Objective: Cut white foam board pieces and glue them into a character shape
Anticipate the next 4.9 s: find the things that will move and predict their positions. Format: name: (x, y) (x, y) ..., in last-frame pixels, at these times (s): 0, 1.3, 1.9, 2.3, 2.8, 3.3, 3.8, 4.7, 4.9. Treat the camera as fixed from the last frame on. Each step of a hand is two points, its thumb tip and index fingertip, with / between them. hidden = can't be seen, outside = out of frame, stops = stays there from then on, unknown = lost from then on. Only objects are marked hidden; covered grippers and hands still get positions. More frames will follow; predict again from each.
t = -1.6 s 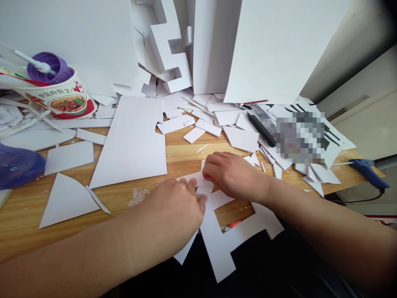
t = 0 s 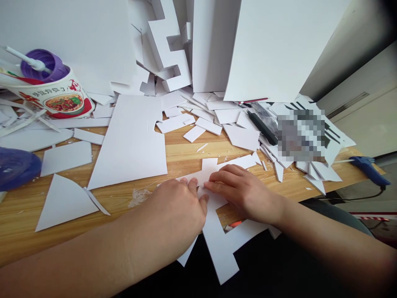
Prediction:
white foam character cutout: (210, 210) (208, 202) (214, 196) (211, 178) (208, 154) (213, 158) (213, 157) (212, 161) (213, 157)
tiny white foam strip: (202, 187) (204, 183) (209, 181) (201, 166) (191, 148) (196, 154) (196, 151) (198, 164) (194, 160)
left hand: (186, 209)/(200, 197) (191, 174)/(190, 180) (203, 169)/(200, 171) (209, 170)/(208, 163) (202, 151)/(199, 152) (207, 156)/(201, 157) (206, 154)/(200, 155) (208, 156)/(200, 150) (205, 150)/(200, 148)
right hand: (218, 191)/(206, 187) (237, 200)/(229, 191) (246, 191)/(236, 190) (248, 166)/(239, 162) (261, 156)/(253, 148) (248, 168)/(240, 165) (250, 168)/(243, 163) (248, 168)/(242, 160) (249, 168)/(242, 159)

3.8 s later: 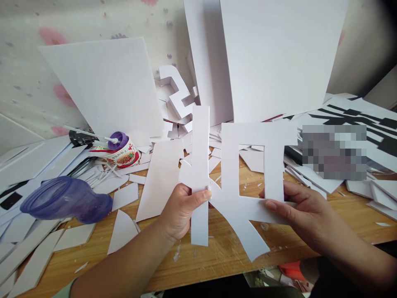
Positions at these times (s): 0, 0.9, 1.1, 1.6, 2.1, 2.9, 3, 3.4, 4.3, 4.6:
tiny white foam strip: (208, 189) (210, 200) (206, 197) (207, 190) (207, 188) (206, 193) (206, 193) (208, 188) stops
left hand: (215, 192)/(212, 192) (215, 195)/(211, 187) (211, 190)/(209, 187) (213, 192)/(208, 189) (213, 194)/(211, 192) (210, 191)/(205, 187) (209, 189)/(205, 187) (215, 196)/(216, 192) (213, 191)/(213, 192) (213, 192)/(215, 195)
right hand: (264, 202)/(257, 196) (263, 201)/(256, 192) (264, 200)/(256, 191) (262, 199)/(256, 194) (261, 197)/(254, 189) (259, 198)/(252, 190) (259, 198)/(252, 190) (263, 197)/(259, 191) (265, 192)/(259, 187) (265, 193)/(259, 186)

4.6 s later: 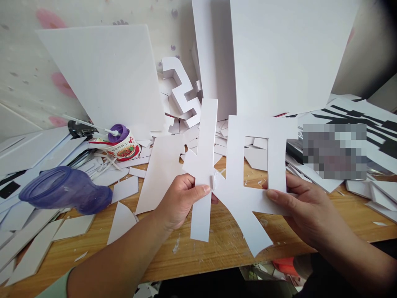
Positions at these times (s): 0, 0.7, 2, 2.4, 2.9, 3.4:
white foam character cutout: (232, 182) (234, 183) (234, 177) (232, 178) (242, 164) (224, 174)
tiny white foam strip: (212, 182) (213, 185) (211, 177) (212, 177) (223, 156) (208, 167)
left hand: (214, 187)/(216, 190) (217, 191)/(222, 195) (214, 188)/(213, 191) (214, 188)/(213, 191) (200, 166)/(205, 163) (207, 180)/(206, 169)
right hand: (266, 189)/(260, 183) (268, 191)/(264, 186) (271, 194)/(265, 185) (266, 191)/(260, 179) (278, 186)/(271, 179) (250, 202)/(240, 191)

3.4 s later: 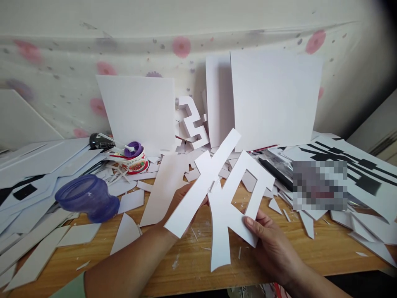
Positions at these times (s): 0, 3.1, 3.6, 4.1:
white foam character cutout: (225, 192) (222, 170) (221, 171) hidden
left hand: (211, 196)/(210, 187) (200, 188)/(213, 183) (199, 189)/(213, 182) unknown

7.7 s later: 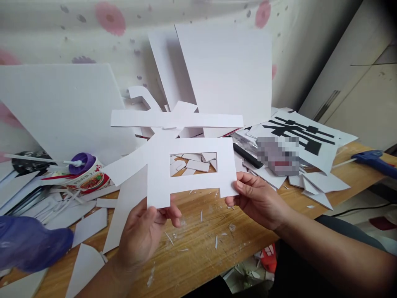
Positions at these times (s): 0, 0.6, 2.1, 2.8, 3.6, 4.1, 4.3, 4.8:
white foam character cutout: (177, 145) (184, 149) (185, 193) (191, 212) (196, 224) (198, 226) stops
tiny white foam strip: hidden hidden (171, 185) (179, 193) (193, 206) (195, 209) stops
left hand: (157, 207)/(173, 199) (171, 199)/(178, 198) (170, 200)/(172, 190) (187, 211)/(188, 199) (188, 219)/(191, 209) (192, 221)/(191, 211) stops
right hand: (235, 184)/(232, 184) (232, 184)/(229, 190) (231, 184)/(230, 187) (207, 214)/(188, 199) (224, 187)/(208, 167) (227, 189)/(205, 173) stops

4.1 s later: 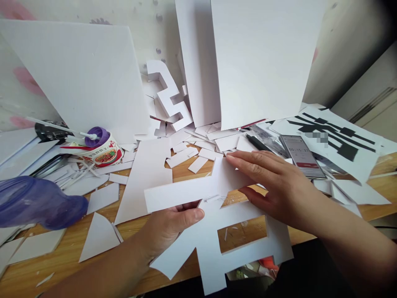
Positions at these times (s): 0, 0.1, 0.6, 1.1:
white foam character cutout: (214, 217) (214, 217) (214, 217) (202, 185)
tiny white foam strip: (212, 198) (211, 198) (212, 199) (187, 172)
left hand: (207, 211)/(205, 200) (206, 212)/(205, 201) (207, 211)/(206, 201) (191, 185)/(187, 176)
right hand: (248, 183)/(228, 161) (249, 183)/(227, 162) (249, 183)/(228, 163) (270, 176)/(274, 153)

